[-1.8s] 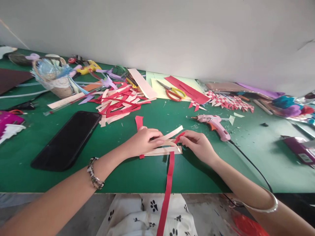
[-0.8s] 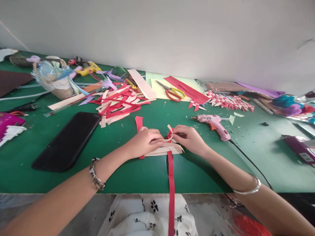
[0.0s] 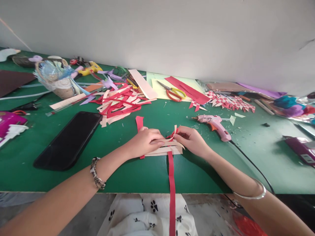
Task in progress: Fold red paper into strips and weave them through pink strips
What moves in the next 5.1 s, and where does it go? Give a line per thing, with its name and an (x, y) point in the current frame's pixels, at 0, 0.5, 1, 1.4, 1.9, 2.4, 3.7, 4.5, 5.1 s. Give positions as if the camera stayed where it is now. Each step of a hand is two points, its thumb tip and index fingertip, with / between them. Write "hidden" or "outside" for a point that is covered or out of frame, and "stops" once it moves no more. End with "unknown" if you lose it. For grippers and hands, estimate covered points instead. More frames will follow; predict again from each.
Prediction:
left hand: (165, 143)/(166, 147) (163, 138)/(162, 144) (164, 139)/(166, 142) (165, 142)/(168, 143) (167, 142)/(166, 141) (167, 141)/(165, 142) (165, 142)/(171, 143) (168, 142)/(165, 142) (162, 138)/(168, 131)
right hand: (174, 135)/(172, 139) (174, 137)/(173, 139) (174, 137)/(172, 139) (176, 139)/(173, 139) (176, 139)/(173, 140) (178, 139)/(173, 140) (174, 138)/(174, 141) (178, 140)/(175, 140) (174, 139)/(177, 139)

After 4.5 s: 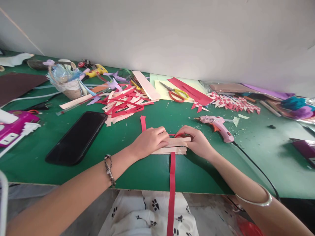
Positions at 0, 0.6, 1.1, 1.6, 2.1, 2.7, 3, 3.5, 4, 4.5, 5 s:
left hand: (170, 142)/(167, 142) (164, 137)/(170, 131) (163, 135)/(168, 129) (164, 136)/(169, 129) (164, 139)/(170, 128) (168, 140)/(172, 131) (167, 137)/(172, 130) (166, 137)/(172, 127) (165, 137)/(171, 127) (166, 137)/(172, 130) (167, 138)/(172, 131)
right hand: (179, 140)/(176, 139) (176, 139)/(179, 139) (177, 139)/(177, 139) (176, 137)/(175, 139) (173, 137)/(170, 136) (171, 132)/(172, 135) (171, 131)/(170, 129) (179, 121)/(178, 120) (175, 139)/(173, 140) (180, 144)/(176, 143) (176, 201)/(166, 183)

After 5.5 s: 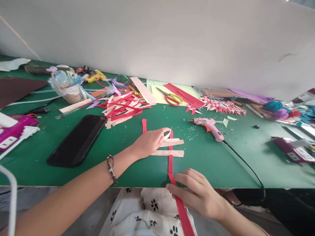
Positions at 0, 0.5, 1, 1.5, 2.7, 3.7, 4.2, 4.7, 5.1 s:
long red paper strip: (172, 178) (175, 157) (175, 155) (178, 157) (174, 145) (173, 148) (172, 149) (169, 148) (168, 145)
pale pink paper strip: (164, 142) (164, 141) (162, 139) (164, 141) (158, 140) (158, 140) (158, 141) (157, 139) (155, 138)
pale pink paper strip: (163, 153) (163, 153) (163, 153) (163, 153) (163, 153) (163, 153) (163, 153) (159, 149) (158, 148)
left hand: (165, 139)/(169, 132) (164, 138)/(168, 131) (164, 135)/(167, 125) (164, 141)/(169, 137) (174, 188)/(177, 165) (171, 200)/(177, 169) (171, 197)/(177, 167) (174, 188)/(174, 160) (176, 187)/(173, 159)
right hand: (177, 190)/(168, 189) (176, 151)/(173, 151) (172, 148)/(173, 148) (178, 146)/(176, 150) (172, 147)/(167, 145) (176, 137)/(172, 130) (164, 138)/(165, 138) (165, 133)/(168, 137) (163, 132)/(167, 136)

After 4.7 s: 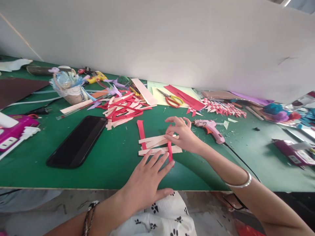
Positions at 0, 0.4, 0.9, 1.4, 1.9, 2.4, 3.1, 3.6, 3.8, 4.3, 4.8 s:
left hand: (175, 191)/(174, 162) (177, 190)/(174, 161) (177, 190)/(175, 161) (154, 152)/(150, 134) (149, 154)/(150, 138) (147, 155)/(150, 139) (148, 154)/(150, 141) (166, 166)/(164, 142) (166, 167)/(164, 143) stops
right hand: (166, 135)/(169, 139) (164, 134)/(168, 138) (169, 137)/(175, 142) (166, 142)/(162, 134) (173, 156)/(165, 142) (177, 175)/(165, 141) (170, 160)/(166, 142) (171, 160)/(166, 141) (176, 150)/(170, 142) (171, 140)/(170, 140) (175, 141)/(172, 143)

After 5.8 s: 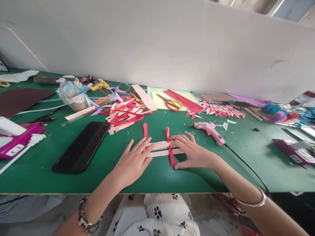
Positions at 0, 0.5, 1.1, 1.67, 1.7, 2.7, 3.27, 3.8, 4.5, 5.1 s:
long red paper strip: (170, 150) (167, 148) (167, 147) (166, 145) (166, 145) (165, 146) (162, 143) (161, 139) (162, 144) (159, 141)
left hand: (153, 157)/(157, 145) (152, 157)/(158, 146) (152, 158)/(158, 147) (171, 173)/(170, 150) stops
right hand: (175, 168)/(170, 150) (171, 164)/(168, 146) (171, 167)/(166, 148) (166, 134)/(160, 127) (166, 134)/(160, 127) (159, 133)/(160, 135) (159, 135)/(161, 136) (159, 134)/(163, 136) (159, 141)/(162, 142) (157, 138)/(158, 140)

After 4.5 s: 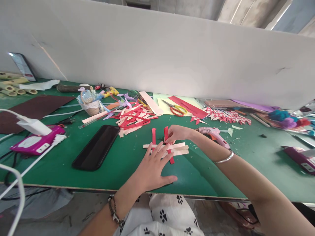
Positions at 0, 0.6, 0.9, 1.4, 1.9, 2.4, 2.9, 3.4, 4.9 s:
long red paper strip: (168, 146) (165, 143) (165, 146) (161, 147) (160, 146) (159, 146) (161, 147) (163, 145) (163, 145)
pale pink paper strip: (164, 146) (167, 148) (168, 150) (169, 152) (169, 155) (169, 156) (161, 151) (164, 149) (166, 147)
pale pink paper strip: (167, 152) (168, 154) (169, 157) (171, 159) (171, 162) (171, 164) (162, 160) (165, 155) (168, 157)
left hand: (178, 179)/(174, 155) (165, 160)/(161, 142) (157, 158)/(155, 143) (160, 161)/(159, 145) (158, 162)/(159, 145) (159, 162)/(158, 143) (154, 161)/(152, 148) (157, 162)/(159, 150) (158, 159)/(162, 159)
right hand: (165, 144)/(168, 145) (163, 140)/(165, 143) (164, 144)/(165, 145) (160, 143)/(160, 144) (159, 143)/(158, 142) (159, 144)/(159, 140) (164, 157)/(163, 144) (167, 156)/(161, 149) (167, 162)/(165, 158)

